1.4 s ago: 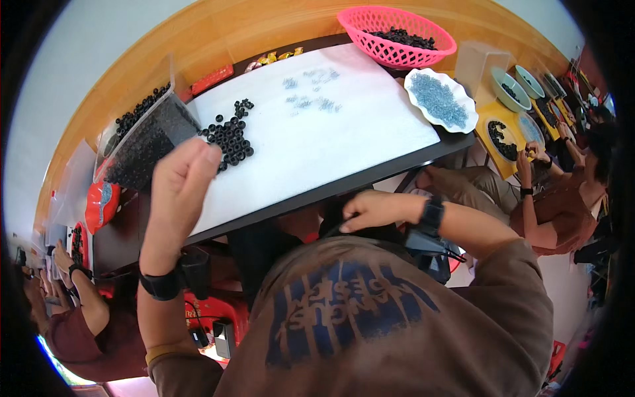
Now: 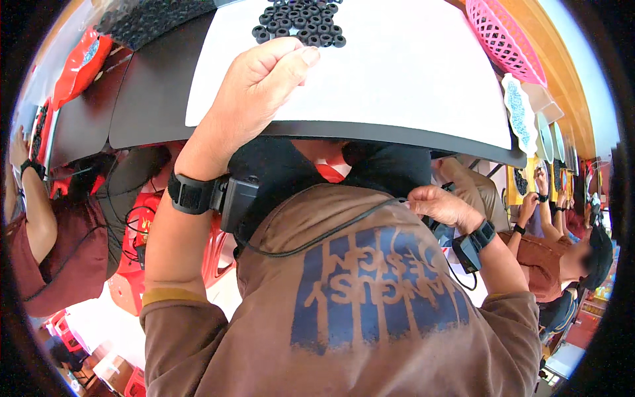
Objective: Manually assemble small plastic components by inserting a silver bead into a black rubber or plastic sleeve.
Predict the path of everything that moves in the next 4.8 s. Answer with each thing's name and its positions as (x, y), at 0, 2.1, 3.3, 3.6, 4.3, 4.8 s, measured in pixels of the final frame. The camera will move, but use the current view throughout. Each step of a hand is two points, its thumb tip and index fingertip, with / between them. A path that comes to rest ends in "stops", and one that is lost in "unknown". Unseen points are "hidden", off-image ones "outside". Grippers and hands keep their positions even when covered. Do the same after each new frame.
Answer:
left hand: (315, 55)/(300, 79) (276, 57)/(265, 89) (281, 58)/(275, 86) (283, 59)/(275, 88) (277, 56)/(262, 89) (279, 52)/(268, 88)
right hand: (405, 209)/(408, 214) (392, 178)/(391, 174) (452, 113)/(453, 120) (453, 115)/(454, 121) (454, 120)/(457, 126) (453, 122)/(458, 126)

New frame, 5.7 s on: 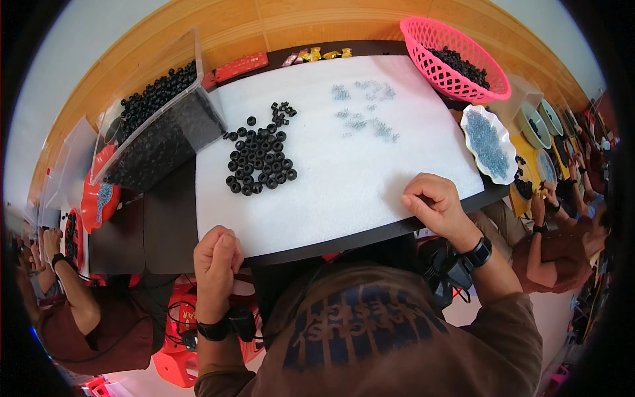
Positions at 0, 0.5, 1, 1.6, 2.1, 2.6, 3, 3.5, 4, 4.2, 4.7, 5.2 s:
left hand: (227, 230)/(231, 255) (232, 226)/(235, 251) (230, 202)/(234, 230) (235, 207)/(243, 230) (238, 209)/(248, 231) (234, 210)/(235, 232) (225, 187)/(225, 212) (229, 173)/(229, 198) (230, 176)/(232, 198) (231, 180)/(234, 200) (237, 185)/(239, 204) (247, 192)/(251, 215)
right hand: (406, 200)/(412, 200) (407, 203)/(413, 204) (410, 189)/(415, 193) (414, 182)/(415, 189) (416, 177)/(417, 184) (413, 193)/(415, 195) (461, 218)/(462, 215) (479, 207)/(471, 204) (477, 207)/(473, 205) (476, 208)/(471, 205) (473, 203)/(471, 203) (477, 194)/(473, 198)

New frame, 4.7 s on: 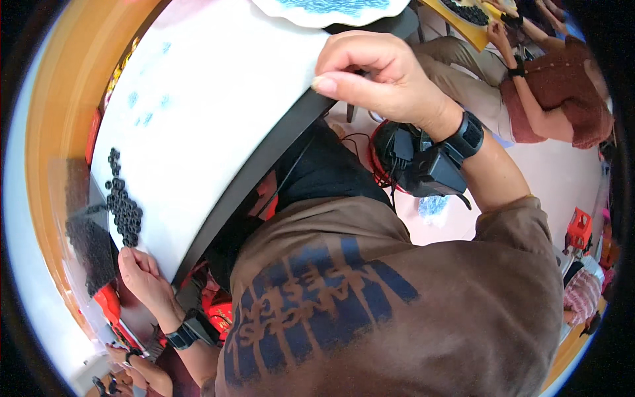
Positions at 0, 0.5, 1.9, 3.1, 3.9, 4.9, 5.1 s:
small silver spring: hidden hidden hidden hidden (106, 155) (140, 137) (147, 134)
left hand: (123, 247)/(135, 257) (127, 250)/(142, 262) (129, 250)/(145, 268) (116, 185)/(95, 166) (111, 184)/(114, 171) (141, 152)/(142, 145) (148, 150)/(146, 143)
right hand: (321, 89)/(329, 87) (332, 66)/(335, 75) (296, 86)/(309, 95) (102, 177)/(100, 172) (102, 158)/(121, 183) (162, 276)/(164, 259) (164, 274)/(164, 258)

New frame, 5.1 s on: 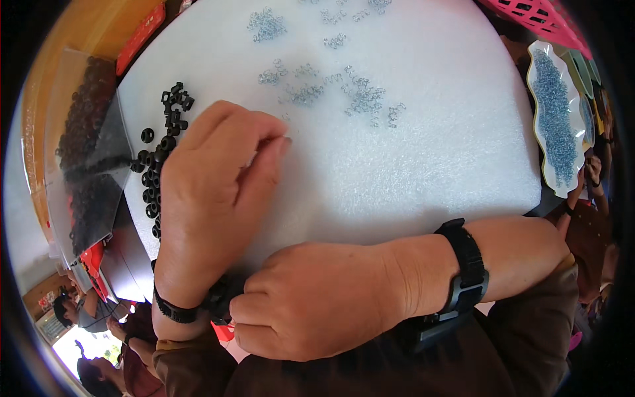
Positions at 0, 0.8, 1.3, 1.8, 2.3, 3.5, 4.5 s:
round black plastic sleeve: hidden (235, 214) (229, 212) (229, 236) (219, 214) (200, 174) (203, 182)
small silver spring: (286, 123) (178, 165) (195, 222) (199, 224) (203, 225) (194, 168) hidden
black plastic plunger insert: hidden hidden hidden hidden hidden (169, 169) (192, 177)
left hand: (274, 149)/(273, 136) (164, 177)/(162, 159) (185, 228)/(181, 213) (242, 268)/(195, 242) (156, 99)/(158, 86) (145, 180)/(155, 147) (180, 194)/(168, 161)
right hand: (275, 349)/(270, 325) (253, 250)/(224, 206) (243, 253)/(220, 198) (235, 280)/(228, 223) (220, 226)/(215, 200) (217, 151)/(193, 159) (205, 197)/(200, 171)

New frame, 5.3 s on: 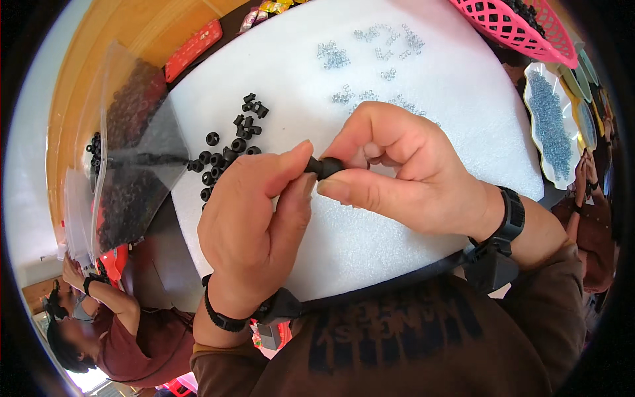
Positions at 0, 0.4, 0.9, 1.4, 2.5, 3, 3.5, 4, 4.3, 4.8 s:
round black plastic sleeve: (331, 169) (332, 172) (330, 174) (324, 174) (326, 205) (327, 210) (326, 184) (341, 192) (347, 190) (334, 191)
black plastic plunger insert: (314, 166) (316, 171) (317, 177) hidden hidden (316, 196) (317, 175) (330, 179) (339, 182) hidden
left hand: (299, 181)/(295, 150) (302, 183)/(303, 146) (314, 188)/(298, 156) (319, 185)/(304, 155) (312, 204)/(306, 181) (311, 213)/(308, 188) (314, 199)/(315, 165) (325, 196)/(311, 175) (330, 203)/(327, 165) (325, 196)/(314, 161)
right hand: (334, 193)/(338, 170) (334, 188)/(336, 173) (330, 180)/(337, 180) (340, 171)/(336, 179) (336, 196)/(327, 223) (336, 198)/(342, 232) (339, 203)/(317, 189) (346, 217)/(328, 192) (355, 196)/(316, 189) (349, 185)/(333, 221)

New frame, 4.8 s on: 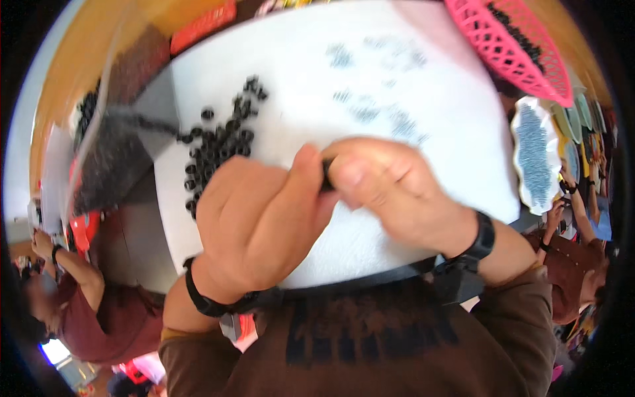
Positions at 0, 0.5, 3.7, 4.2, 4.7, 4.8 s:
round black plastic sleeve: (327, 175) (425, 25) hidden hidden hidden hidden
left hand: (314, 183)/(315, 144) (302, 179)/(311, 157) unknown
right hand: (347, 166)/(323, 203) (446, 16)/(413, 58) unknown

